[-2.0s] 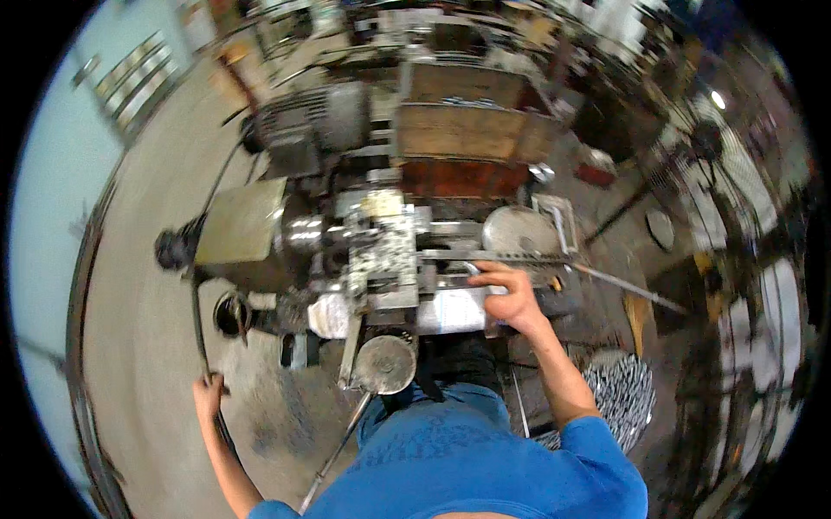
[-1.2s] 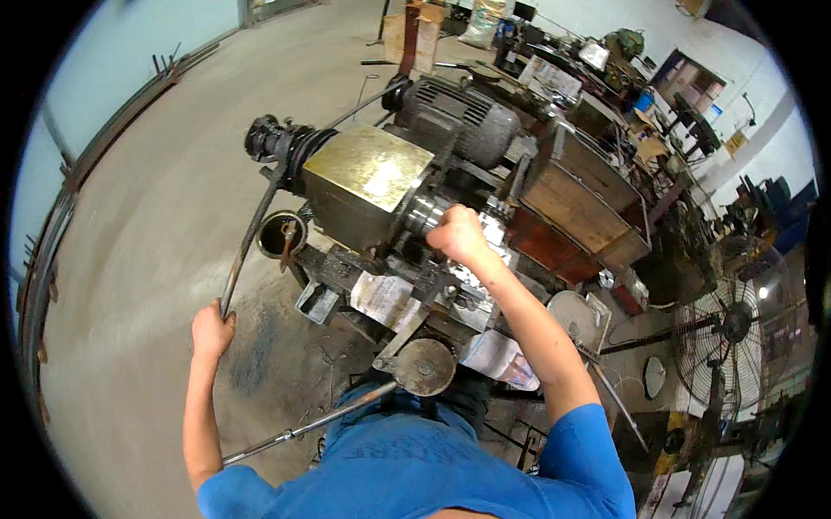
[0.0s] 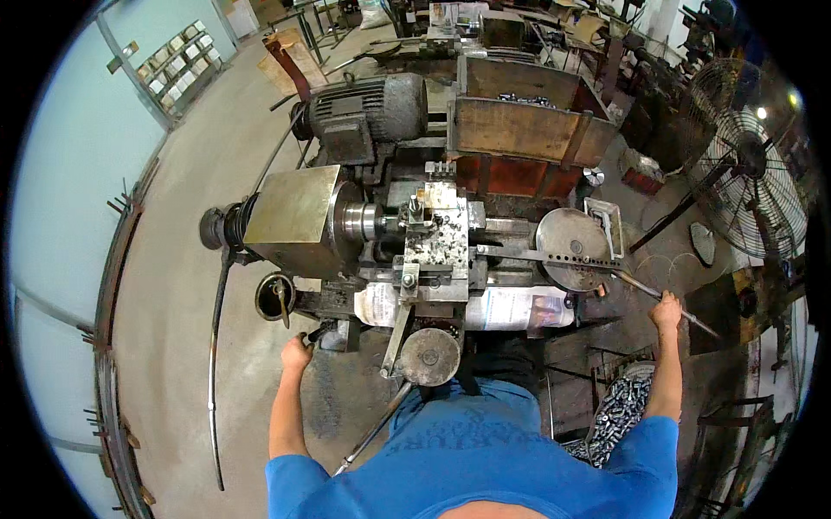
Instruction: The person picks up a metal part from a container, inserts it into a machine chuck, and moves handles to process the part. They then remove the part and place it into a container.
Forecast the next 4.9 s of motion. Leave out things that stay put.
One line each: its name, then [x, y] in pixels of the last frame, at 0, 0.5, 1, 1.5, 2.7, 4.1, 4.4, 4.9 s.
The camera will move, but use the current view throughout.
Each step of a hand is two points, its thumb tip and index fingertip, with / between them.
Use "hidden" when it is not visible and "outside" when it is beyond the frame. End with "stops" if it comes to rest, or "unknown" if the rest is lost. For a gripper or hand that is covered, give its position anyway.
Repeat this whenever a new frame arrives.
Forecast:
long curved clamp lever: [213, 357] [213, 357] [213, 357] [213, 357] [240, 336] [231, 333] [238, 329] [246, 396]
steel feed lever: [665, 301] [616, 373] [636, 346] [671, 300] stops
small metal cylinder part: [390, 223] [390, 223] [390, 223] [390, 223] [446, 163] hidden hidden hidden
left hand: [312, 347]/[306, 335] [312, 397]/[309, 391] [311, 355]/[305, 346] [336, 343]/[327, 345] [255, 359]/[253, 359] [249, 349]/[247, 352] [258, 364]/[239, 353] [333, 364]/[329, 344]
right hand: [657, 309]/[665, 296] [605, 377]/[618, 372] [633, 347]/[643, 342] [624, 297]/[636, 276] [455, 178]/[467, 171] [622, 383]/[632, 381] [630, 372]/[637, 372] [637, 347]/[635, 342]

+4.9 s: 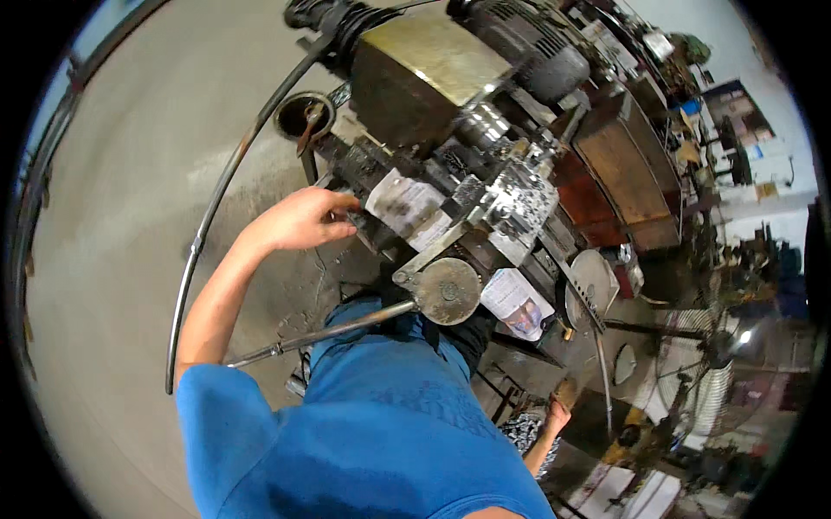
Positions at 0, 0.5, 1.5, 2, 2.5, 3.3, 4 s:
long curved clamp lever: [214, 201] [214, 201] [214, 201] [214, 201] [237, 147] [201, 130] [201, 130]
small metal cylinder part: hidden hidden [511, 281] [515, 177] [507, 163] [496, 147] [496, 147]
left hand: [351, 231]/[355, 206] [391, 258]/[394, 250] [506, 272]/[502, 293] [430, 184]/[422, 162] [228, 201]/[211, 192] [214, 144]/[208, 132] [286, 202]/[283, 190]
right hand: [556, 400]/[555, 395] [622, 367]/[619, 352] [499, 331]/[502, 288] [513, 221]/[512, 192] [494, 164]/[499, 158] [544, 193]/[552, 178] [581, 387]/[594, 383]

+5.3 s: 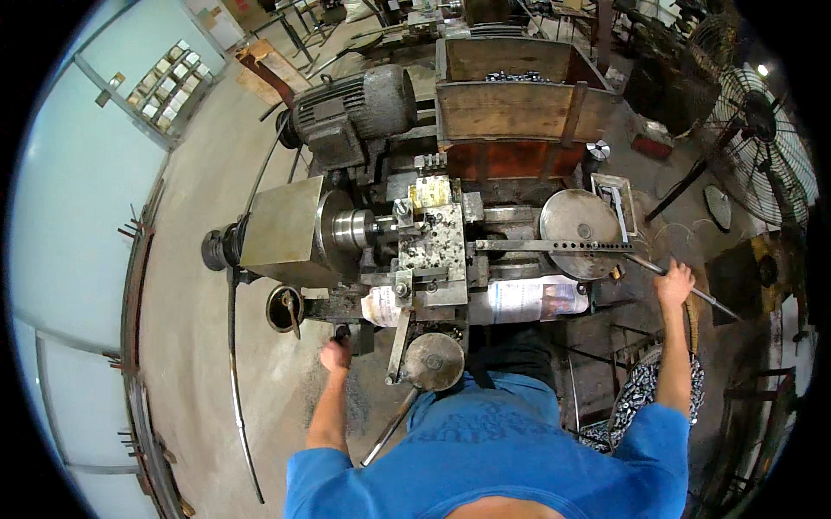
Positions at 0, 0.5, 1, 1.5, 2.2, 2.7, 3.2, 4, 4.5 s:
long curved clamp lever: [234, 370] [234, 370] [248, 368] [254, 341] [244, 334] [246, 308] hidden hidden [246, 327]
small metal cylinder part: [383, 227] [383, 227] [434, 154] [497, 72] hidden hidden hidden hidden hidden
small metal cylinder part: hidden hidden hidden hidden hidden hidden [649, 334] [396, 285] hidden
left hand: [348, 337]/[339, 344] [338, 349]/[328, 344] [263, 377]/[258, 388] [271, 358]/[274, 355] [263, 361]/[265, 355] [278, 342]/[279, 336] [257, 305]/[252, 292] [425, 305]/[421, 305] [284, 329]/[289, 318]
right hand: [663, 280]/[674, 262] [505, 247]/[497, 214] [381, 255]/[379, 246] [501, 113]/[496, 82] [640, 379]/[644, 377] [632, 377]/[638, 371] [633, 358]/[644, 340] [437, 356]/[441, 335] [443, 339]/[435, 326]

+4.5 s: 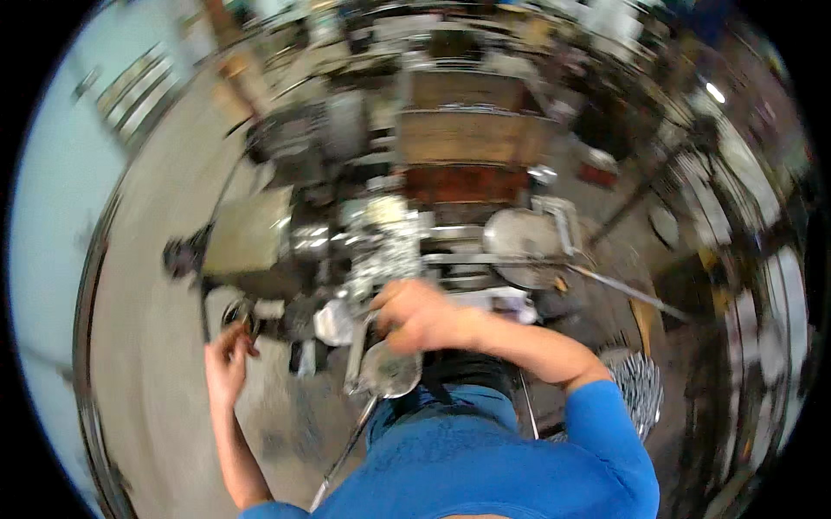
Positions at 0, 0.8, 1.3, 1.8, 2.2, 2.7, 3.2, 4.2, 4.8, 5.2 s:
long curved clamp lever: [206, 331] [206, 331] [206, 331] [206, 331] [206, 331] [206, 331] [206, 331] [206, 331] [195, 384] [207, 380]
steel feed lever: [632, 292] [632, 292] [632, 292] [632, 292] [625, 285] [616, 313] [582, 364] [629, 284] stops
short black switch handle: [296, 358] hidden hidden hidden [279, 362] [284, 362] stops
left hand: [241, 338]/[246, 329] [293, 336]/[282, 329] [289, 332]/[280, 325] [282, 339]/[273, 330] [267, 377]/[257, 368] [276, 432]/[272, 427] [284, 404]/[280, 399] [300, 369]/[288, 367] [203, 399]/[197, 410] [226, 407]/[223, 410]
right hand: [398, 341]/[390, 330] [289, 259]/[294, 247] [290, 255]/[297, 236] [483, 297]/[484, 284] [591, 281]/[597, 255] [611, 312]/[616, 309] [572, 366]/[584, 361] [564, 277]/[568, 257] [335, 268]/[334, 258] [342, 246]/[348, 235]

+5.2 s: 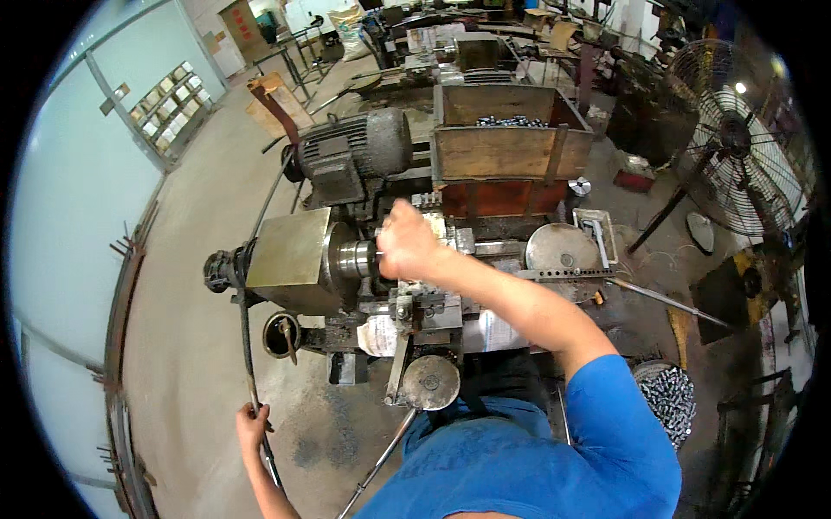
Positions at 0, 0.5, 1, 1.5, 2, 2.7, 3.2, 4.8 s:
long curved clamp lever: [252, 383] [244, 362] [252, 361] [269, 352] [263, 390] [235, 373] [250, 375] [235, 391]
steel feed lever: [670, 301] [670, 301] [670, 301] [670, 301] [670, 301] [670, 301] [670, 301] [635, 375]
small metal cylinder part: hidden hidden hidden [629, 352] [426, 323] [382, 257] hidden [385, 256]
left hand: [267, 408]/[264, 411] [254, 392]/[257, 395] [264, 380]/[264, 384] [267, 368]/[258, 367] [418, 327]/[438, 340] [255, 365]/[245, 356] [270, 413]/[264, 416] [330, 421]/[327, 416]
right hand: [391, 261]/[396, 250] [524, 252]/[528, 213] [638, 389]/[644, 385] [627, 363]/[633, 348] [459, 368]/[438, 337] [400, 278]/[399, 266] [387, 267]/[390, 257] [633, 383]/[641, 379]

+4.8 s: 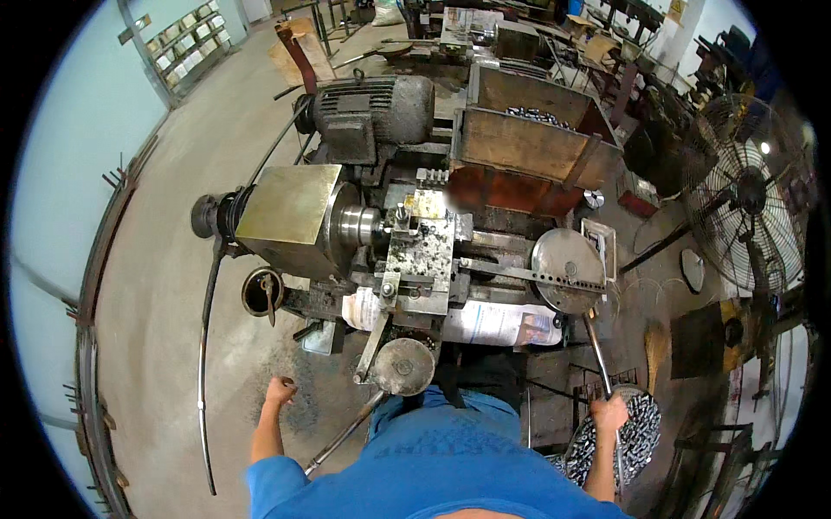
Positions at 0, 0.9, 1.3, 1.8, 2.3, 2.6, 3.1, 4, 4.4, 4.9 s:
long curved clamp lever: [203, 357] [203, 357] [203, 357] [203, 357] [203, 357] [203, 357] [223, 344] [219, 328] [230, 326] [227, 314]
steel feed lever: [608, 396] [651, 337] stops
small metal cylinder part: [383, 228] [383, 228] [383, 228] [383, 228] [383, 228] hidden hidden [407, 189] hidden hidden
left hand: [295, 386]/[293, 381] [314, 334]/[304, 333] [309, 340]/[301, 337] [314, 341]/[306, 341] [285, 341]/[280, 332] [177, 342]/[174, 340] [240, 369]/[233, 379] [239, 350]/[238, 354] [234, 346]/[234, 348] [229, 334]/[229, 334]
right hand: [603, 403]/[612, 400] [634, 324]/[641, 302] [683, 514]/outside unknown

